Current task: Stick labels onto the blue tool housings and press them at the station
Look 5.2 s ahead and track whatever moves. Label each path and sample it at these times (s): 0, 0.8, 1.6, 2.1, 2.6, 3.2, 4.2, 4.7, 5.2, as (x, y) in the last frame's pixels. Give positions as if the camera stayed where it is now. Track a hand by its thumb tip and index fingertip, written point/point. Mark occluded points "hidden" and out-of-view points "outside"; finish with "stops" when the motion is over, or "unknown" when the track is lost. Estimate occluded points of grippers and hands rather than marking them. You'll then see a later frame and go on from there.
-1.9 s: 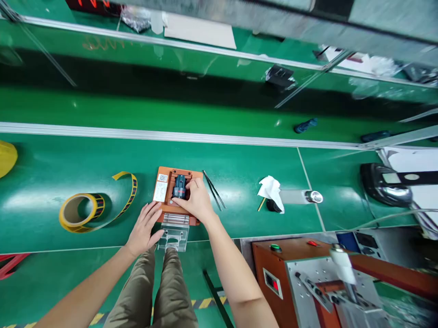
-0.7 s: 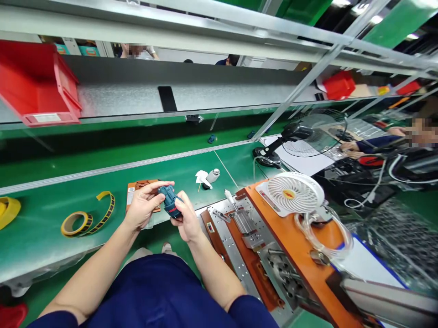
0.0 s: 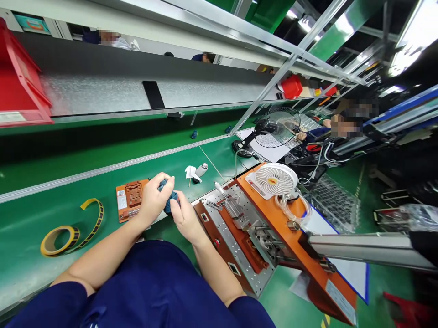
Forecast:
blue tool housing: (169, 197) (158, 186) (185, 202) (220, 220) (207, 236) (201, 235) (199, 240) (203, 242) (207, 244)
left hand: (173, 179)/(172, 187) (154, 195)/(165, 174) (181, 211)/(187, 187) (223, 226)/(224, 217) (208, 246)/(207, 230) (199, 242)/(200, 229) (198, 248)/(201, 235) (201, 248)/(202, 235) (205, 251)/(205, 236)
right hand: (169, 200)/(166, 194) (151, 202)/(163, 181) (177, 218)/(191, 197) (211, 235)/(223, 215) (213, 237)/(211, 229) (204, 239)/(206, 233) (202, 242)/(205, 238) (203, 244)/(207, 238) (208, 248)/(213, 242)

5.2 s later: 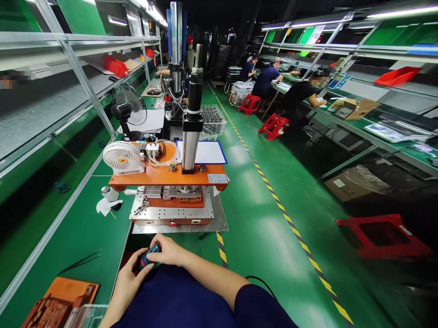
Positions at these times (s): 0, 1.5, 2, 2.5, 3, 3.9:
blue tool housing: (149, 256) (162, 253) (162, 252) (164, 251) (169, 249) (163, 238)
left hand: (150, 264)/(147, 250) (160, 260)/(158, 246) (160, 260)/(159, 246) (162, 261)/(161, 245) (166, 257)/(167, 242) (166, 242)/(161, 232)
right hand: (149, 259)/(151, 248) (159, 255)/(162, 247) (159, 252)/(162, 245) (161, 251)/(164, 245) (166, 251)/(168, 243) (191, 203)/(189, 196)

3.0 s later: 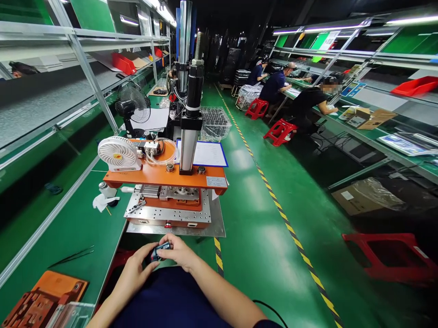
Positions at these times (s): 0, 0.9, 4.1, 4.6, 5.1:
blue tool housing: (160, 251) (156, 239) hidden outside outside
left hand: (157, 260)/(159, 244) (158, 244)/(155, 232) unknown
right hand: (157, 253)/(160, 245) (188, 205)/(186, 198) (70, 323)/(69, 321) (73, 299)/(74, 293) (36, 235)/(37, 230)

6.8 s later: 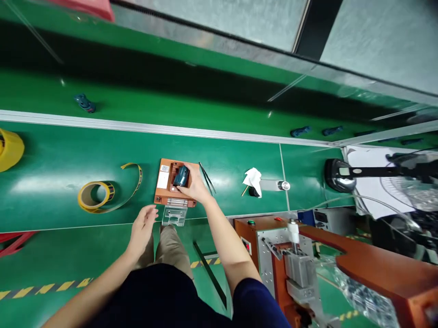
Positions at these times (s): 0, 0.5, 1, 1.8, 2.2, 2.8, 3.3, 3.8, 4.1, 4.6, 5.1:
black tweezers: (207, 179) (207, 179) (207, 179) (209, 178) (212, 178) (189, 167) (168, 160) (202, 166) (209, 171) stops
clear hinged jig lid: (174, 215) (178, 217) (180, 190) stops
left hand: (156, 210)/(156, 207) (157, 212)/(168, 209) (164, 185)/(163, 180) (147, 165)/(145, 154) (145, 159)/(146, 151) (141, 172)/(138, 173) (141, 176)/(139, 182) (141, 171)/(139, 163) (175, 203)/(179, 194) (177, 206)/(183, 195) (176, 204)/(183, 195)
right hand: (178, 188)/(183, 164) (197, 180)/(198, 170) (208, 185)/(212, 183) (208, 184)/(211, 183) (212, 184)/(215, 184) (176, 170)/(176, 165) (155, 166)/(157, 164) (187, 170)/(188, 169) (195, 175)/(195, 174) stops

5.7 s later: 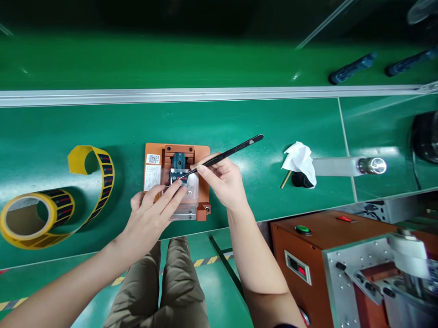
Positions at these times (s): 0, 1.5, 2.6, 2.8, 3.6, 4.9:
black tweezers: (223, 156) (240, 169) stops
clear hinged jig lid: (182, 193) (178, 230) (174, 240) (174, 240) (174, 240) hidden
left hand: (168, 208)/(184, 188) (158, 229)/(161, 218) unknown
right hand: (197, 167)/(198, 166) (189, 188)/(177, 181) unknown

